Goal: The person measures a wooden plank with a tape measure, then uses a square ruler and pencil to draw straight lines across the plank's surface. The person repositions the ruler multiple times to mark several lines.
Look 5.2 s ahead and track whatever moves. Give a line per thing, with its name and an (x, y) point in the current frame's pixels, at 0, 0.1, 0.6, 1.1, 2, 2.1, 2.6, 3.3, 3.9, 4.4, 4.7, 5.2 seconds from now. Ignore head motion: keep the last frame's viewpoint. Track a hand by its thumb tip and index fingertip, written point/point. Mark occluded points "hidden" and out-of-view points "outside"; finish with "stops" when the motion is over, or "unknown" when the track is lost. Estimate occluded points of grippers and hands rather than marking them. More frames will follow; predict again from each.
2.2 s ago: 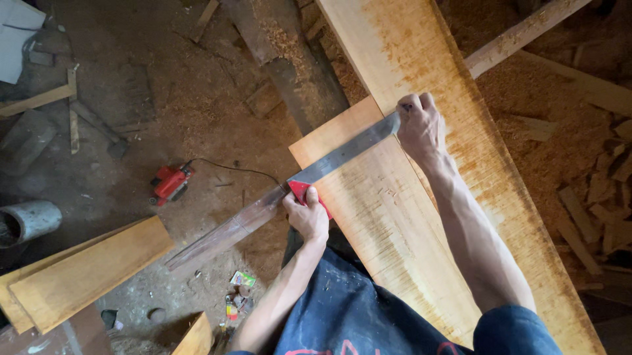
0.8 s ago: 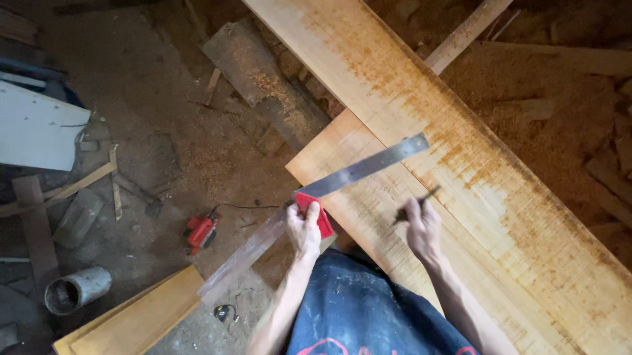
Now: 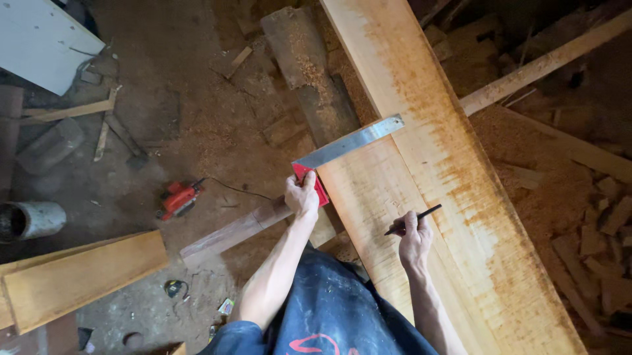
steel try square with red handle: (333, 151) (335, 148) (333, 148) (384, 148) (427, 117) (428, 116) (433, 121) stops
dark pencil: (414, 219) (412, 216) (400, 199) (427, 197) (492, 109) (490, 109) (501, 113) (506, 121) (505, 126) (500, 127) (496, 128) (492, 125)
left hand: (312, 171)/(303, 176) (313, 169)/(303, 175) (312, 169)/(302, 174) (408, 185)/(386, 169) (427, 173)/(413, 140) (428, 172)/(413, 139) (430, 172)/(415, 140) (429, 171)/(415, 142) (427, 171)/(413, 144) (428, 173)/(412, 147) (426, 174)/(411, 147) (421, 174)/(406, 148)
right hand: (412, 212)/(403, 218) (410, 210)/(400, 217) (398, 194)/(389, 200) (404, 193)/(416, 194) (476, 121)/(481, 124) (476, 121)/(480, 123) (481, 125)/(493, 130) (477, 128)/(491, 134) (474, 133)/(489, 139) (474, 135)/(485, 138) (476, 131)/(481, 137) (493, 118)/(476, 126)

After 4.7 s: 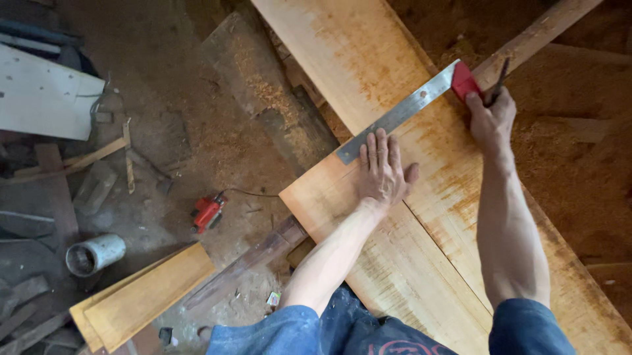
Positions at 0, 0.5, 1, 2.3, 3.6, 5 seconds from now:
steel try square with red handle: (417, 101) (412, 100) (423, 85) (422, 88) (411, 100) (411, 108)
dark pencil: (500, 82) (488, 86) (392, 99) (379, 104) (455, 50) (468, 80)
right hand: (473, 92)/(483, 97) (487, 77)/(468, 91) (376, 105)/(377, 108) (363, 113)/(368, 115) (439, 58)/(444, 67) (450, 96)/(465, 96)

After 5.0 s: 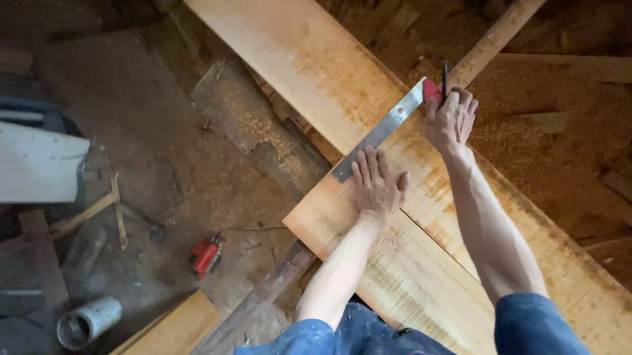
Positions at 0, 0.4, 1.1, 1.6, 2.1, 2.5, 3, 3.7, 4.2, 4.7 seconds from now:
steel try square with red handle: (396, 116) (396, 124) (375, 175) (395, 130) (339, 104) (343, 104) (349, 102) (352, 106) (485, 281) outside
dark pencil: (444, 84) (438, 106) (422, 225) (452, 240) (423, 202) (417, 189) (410, 218) (446, 280) (492, 332) outside
left hand: (404, 173)/(378, 150) (406, 174)/(387, 153) (409, 221)/(388, 206) (404, 190)/(394, 174) (377, 151)/(357, 144) (377, 150)/(359, 141) (381, 151)/(363, 140) (373, 157)/(360, 142) (446, 316)/(460, 301) outside
right hand: (430, 100)/(444, 99) (434, 124)/(451, 121) (408, 232)/(412, 240) (446, 231)/(442, 225) (417, 193)/(420, 187) (407, 181)/(409, 176) (404, 207)/(406, 201) (443, 266)/(436, 263) (491, 332)/(471, 315) outside

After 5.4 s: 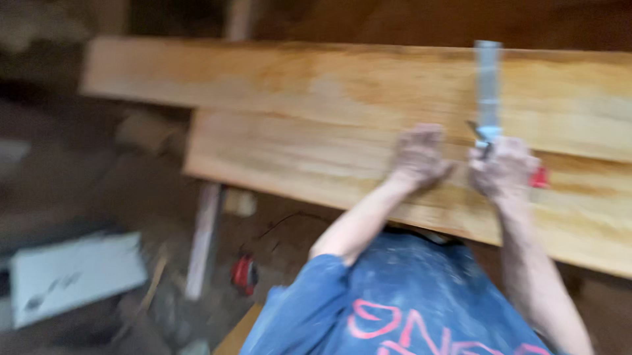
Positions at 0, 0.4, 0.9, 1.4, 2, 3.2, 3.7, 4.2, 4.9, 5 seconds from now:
steel try square with red handle: (489, 123) (493, 118) (533, 180) (606, 240) (569, 271) (521, 164) (537, 166) (527, 139) (532, 149) (532, 149)
dark pencil: (478, 136) (487, 142) hidden hidden hidden (543, 170) (547, 208) (541, 224) (599, 268) (594, 257)
long pale wooden plank: (464, 192) (455, 193) (467, 205) (502, 192) (485, 200) (502, 170) (493, 171) (475, 173) (488, 189) (489, 189)
left hand: (451, 165)/(436, 129) (462, 158)/(446, 136) (448, 168)/(428, 144) (454, 157)/(430, 135) (462, 172)/(433, 150) (468, 216)/(495, 158) (458, 201)/(483, 181) (452, 202)/(509, 178) (459, 207)/(502, 196) (458, 207)/(501, 196)
right hand: (475, 153)/(494, 153) (486, 161)/(499, 161) (507, 205)/(525, 212) (556, 234)/(558, 251) (547, 249)/(556, 248) (520, 170)/(494, 173) (513, 190)/(502, 216) (496, 195)/(503, 222) (604, 255)/(577, 239) (590, 241)/(574, 230)

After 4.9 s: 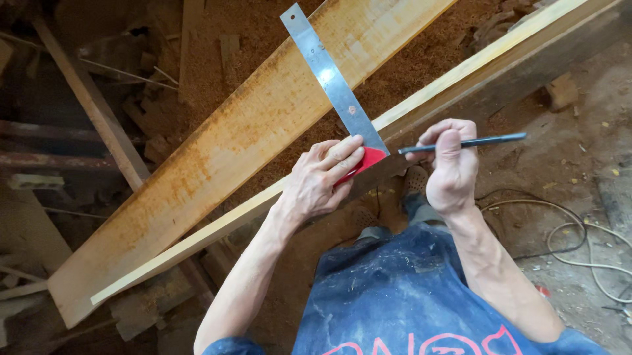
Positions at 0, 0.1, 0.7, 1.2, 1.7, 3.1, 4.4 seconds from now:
steel try square with red handle: (347, 104) (347, 104) (349, 105) (334, 110) (184, 201) (94, 329) (123, 318)
dark pencil: (461, 144) (448, 141) (410, 148) (420, 136) (276, 158) (96, 297) (81, 328)
long pale wooden plank: (380, 138) (380, 138) (380, 137) (377, 135) (322, 168) (375, 87) (375, 87)
left hand: (348, 182)/(361, 151) (348, 183)/(361, 152) (349, 186)/(365, 154) (335, 189)/(350, 157) (214, 236)/(212, 232) (114, 344)/(134, 327) (133, 328)/(154, 318)
right hand: (450, 135)/(435, 135) (431, 135)/(424, 131) (391, 141)/(395, 135) (390, 135)/(393, 137) (279, 177)/(292, 159) (104, 308)/(121, 298) (83, 338)/(95, 328)

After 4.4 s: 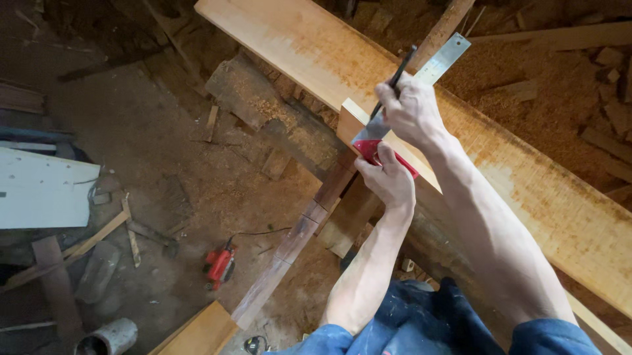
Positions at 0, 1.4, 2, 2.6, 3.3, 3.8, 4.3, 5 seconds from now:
steel try square with red handle: (383, 120) outside outside outside outside outside outside outside
dark pencil: (393, 83) outside outside outside outside outside outside outside
long pale wooden plank: (494, 266) (494, 266) (494, 266) outside outside outside outside outside
left hand: (383, 143)/(375, 152) outside outside outside outside outside outside outside
right hand: (381, 87)/(385, 96) outside outside outside outside outside outside outside

